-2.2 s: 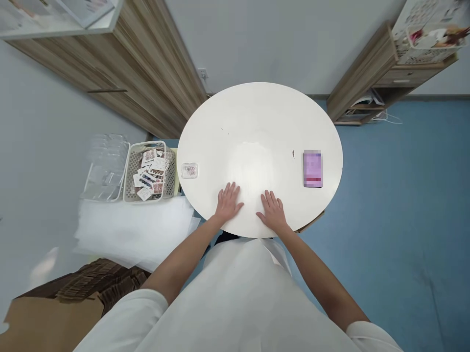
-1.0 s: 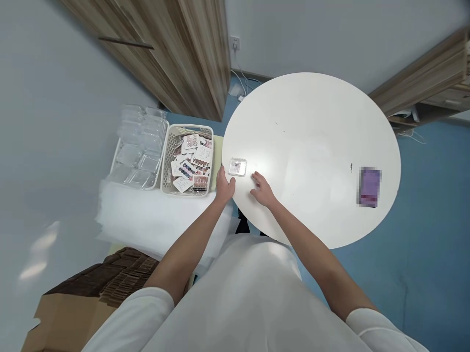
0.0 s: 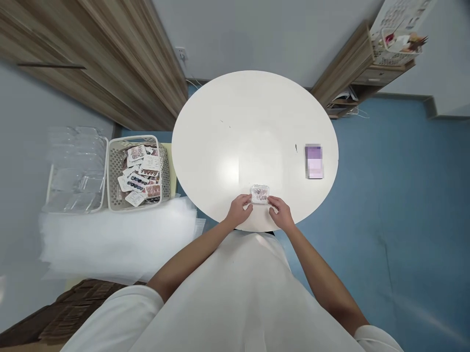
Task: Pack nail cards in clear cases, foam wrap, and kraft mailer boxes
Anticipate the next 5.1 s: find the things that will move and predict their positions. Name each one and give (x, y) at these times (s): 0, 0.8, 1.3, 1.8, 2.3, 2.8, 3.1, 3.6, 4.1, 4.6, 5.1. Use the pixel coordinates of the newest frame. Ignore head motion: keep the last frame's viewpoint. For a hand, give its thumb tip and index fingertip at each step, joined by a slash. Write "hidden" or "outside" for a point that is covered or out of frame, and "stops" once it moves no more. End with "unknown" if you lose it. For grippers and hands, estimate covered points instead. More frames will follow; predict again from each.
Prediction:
clear plastic case with nail card: (260, 194) (259, 201) (258, 205) (262, 205) hidden hidden hidden hidden hidden hidden hidden
white foam wrap sheet: (261, 168) (260, 178) (259, 185) (262, 187) (262, 180) (259, 179) (259, 181) (261, 183) (256, 189) (256, 183) (253, 185)
left hand: (249, 205)/(253, 195) (253, 215)/(257, 201) (253, 212)/(258, 204) (256, 211)/(259, 203) (258, 191)/(256, 191) (251, 189)/(249, 189) (249, 189)/(249, 187) (256, 203)/(259, 190) (255, 210)/(254, 203) (251, 194)/(249, 193) (236, 193)/(235, 192)
right hand: (272, 208)/(266, 198) (263, 210)/(258, 202) (262, 215)/(258, 205) (273, 211)/(267, 205) (274, 191)/(270, 191) (271, 187)/(268, 185) (273, 187)/(268, 185) (266, 202)/(264, 191) (264, 210)/(262, 204) (265, 192)/(263, 185) (271, 186)/(270, 180)

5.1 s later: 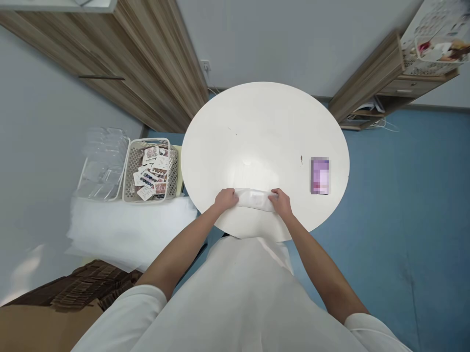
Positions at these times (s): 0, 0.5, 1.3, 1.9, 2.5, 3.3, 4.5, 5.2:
white foam wrap sheet: (253, 194) (256, 196) (251, 210) (251, 212) (247, 210) (251, 208) (251, 206) (251, 199)
left hand: (236, 200)/(235, 199) (251, 210)/(255, 196) (245, 227)/(250, 212) (249, 226)/(251, 212) (246, 224)/(248, 211) (246, 219)/(248, 217) (248, 224)/(250, 209) (246, 202)/(243, 200)
right hand: (271, 196)/(272, 190) (259, 212)/(258, 199) (254, 230)/(255, 218) (263, 222)/(267, 215) (256, 220)/(255, 213) (251, 220)/(252, 211) (253, 227)/(250, 212) (256, 204)/(262, 196)

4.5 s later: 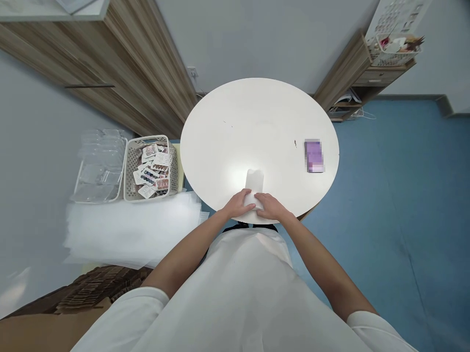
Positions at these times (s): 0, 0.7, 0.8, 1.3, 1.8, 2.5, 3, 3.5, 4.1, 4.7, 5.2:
white foam wrap sheet: (254, 189) (253, 184) (253, 184) (253, 185) (249, 183) (195, 162) (190, 157) stops
kraft cardboard mailer box: (44, 332) (44, 332) (44, 332) (44, 332) (44, 332) (44, 332) (44, 332) (44, 332) (44, 332) (44, 332) outside
left hand: (253, 206)/(253, 193) (249, 187)/(246, 187) (249, 188)/(246, 188) (245, 188)/(239, 184) (244, 191)/(239, 183) (192, 170)/(188, 164) (188, 166)/(184, 160) (192, 173)/(183, 165) (190, 208)/(184, 202) (129, 288)/(119, 281) (108, 338)/(112, 330)
right hand: (259, 210)/(253, 197) (259, 188)/(263, 181) (259, 192)/(261, 184) (260, 198)/(261, 185) (257, 192)/(256, 181) (201, 172)/(203, 163) (196, 166)/(199, 157) (202, 173)/(205, 160) (203, 193)/(201, 183) (129, 271)/(128, 255) (80, 304)/(91, 293)

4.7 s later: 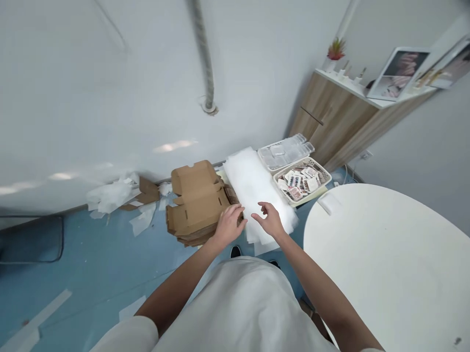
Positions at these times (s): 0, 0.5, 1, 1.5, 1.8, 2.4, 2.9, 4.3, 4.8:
kraft cardboard mailer box: (197, 198) (199, 195) (197, 193) (200, 192) (207, 194) (318, 214) (386, 281) (379, 289) (379, 288)
left hand: (246, 220)/(245, 210) (212, 222)/(209, 218) (204, 217)/(207, 220) (204, 224)/(210, 224) (218, 226)/(219, 218) (274, 222)/(272, 212) (337, 265)/(337, 261) (344, 285)/(352, 287) (351, 290)/(380, 277)
right hand: (254, 214)/(258, 205) (228, 195)/(230, 196) (210, 232)/(214, 228) (224, 205)/(233, 187) (242, 201)/(243, 185) (361, 263)/(367, 249) outside/(413, 340) (424, 317)/(410, 313) (422, 320)/(415, 323)

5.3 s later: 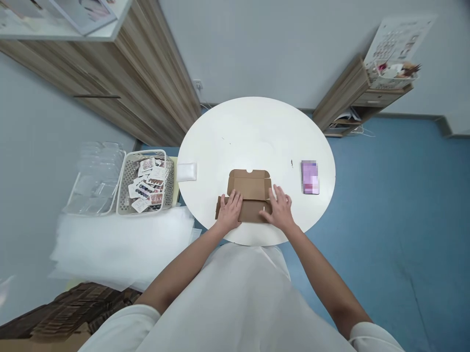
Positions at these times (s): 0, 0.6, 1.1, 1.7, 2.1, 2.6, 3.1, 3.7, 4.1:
kraft cardboard mailer box: (248, 198) (246, 204) (246, 206) (244, 209) (244, 207) (244, 206) (248, 211) (253, 212) (258, 203)
left hand: (240, 221)/(244, 197) (221, 223)/(213, 209) (233, 222)/(226, 214) (228, 222)/(226, 217) (228, 221)/(225, 214) (238, 235)/(231, 202) (244, 241)/(236, 208) (239, 243)/(237, 224) (247, 234)/(238, 214)
right hand: (262, 211)/(268, 190) (256, 229)/(255, 203) (253, 233)/(253, 203) (252, 241)/(253, 207) (251, 238)/(252, 204) (253, 234)/(260, 203) (265, 223)/(268, 215) (269, 227)/(270, 223) (273, 221)/(274, 216)

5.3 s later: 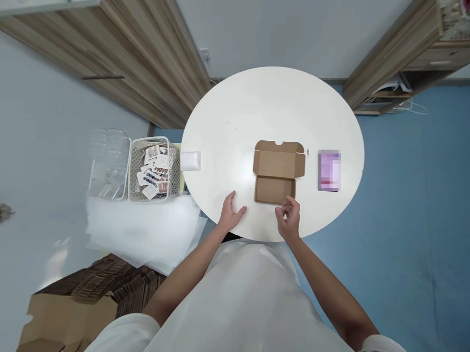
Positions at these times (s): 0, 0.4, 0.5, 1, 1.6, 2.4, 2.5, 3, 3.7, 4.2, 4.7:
white foam wrap sheet: (190, 160) (190, 160) (190, 160) (194, 165) (209, 195) (273, 194) (273, 191) (275, 191) (273, 184) hidden hidden
kraft cardboard mailer box: (278, 174) (278, 174) (278, 174) (278, 174) (278, 174) (278, 174) (278, 174) (278, 174) (272, 171) (272, 187) (272, 193)
left hand: (243, 207)/(234, 192) (194, 179)/(186, 171) (187, 171)/(181, 163) (190, 171)/(190, 166) (202, 192)/(211, 190) (270, 195)/(265, 187) (272, 197)/(268, 186) (272, 201)/(269, 186) (245, 161)/(258, 162) (255, 185)/(258, 180) (261, 201)/(255, 188)
right hand: (277, 209)/(284, 197) (218, 183)/(221, 179) (209, 174)/(214, 171) (200, 171)/(204, 166) (218, 200)/(225, 197) (280, 201)/(282, 194) (281, 200)/(281, 193) (280, 200)/(277, 190) (306, 159)/(291, 157) (301, 184)/(291, 178) (292, 201)/(290, 189)

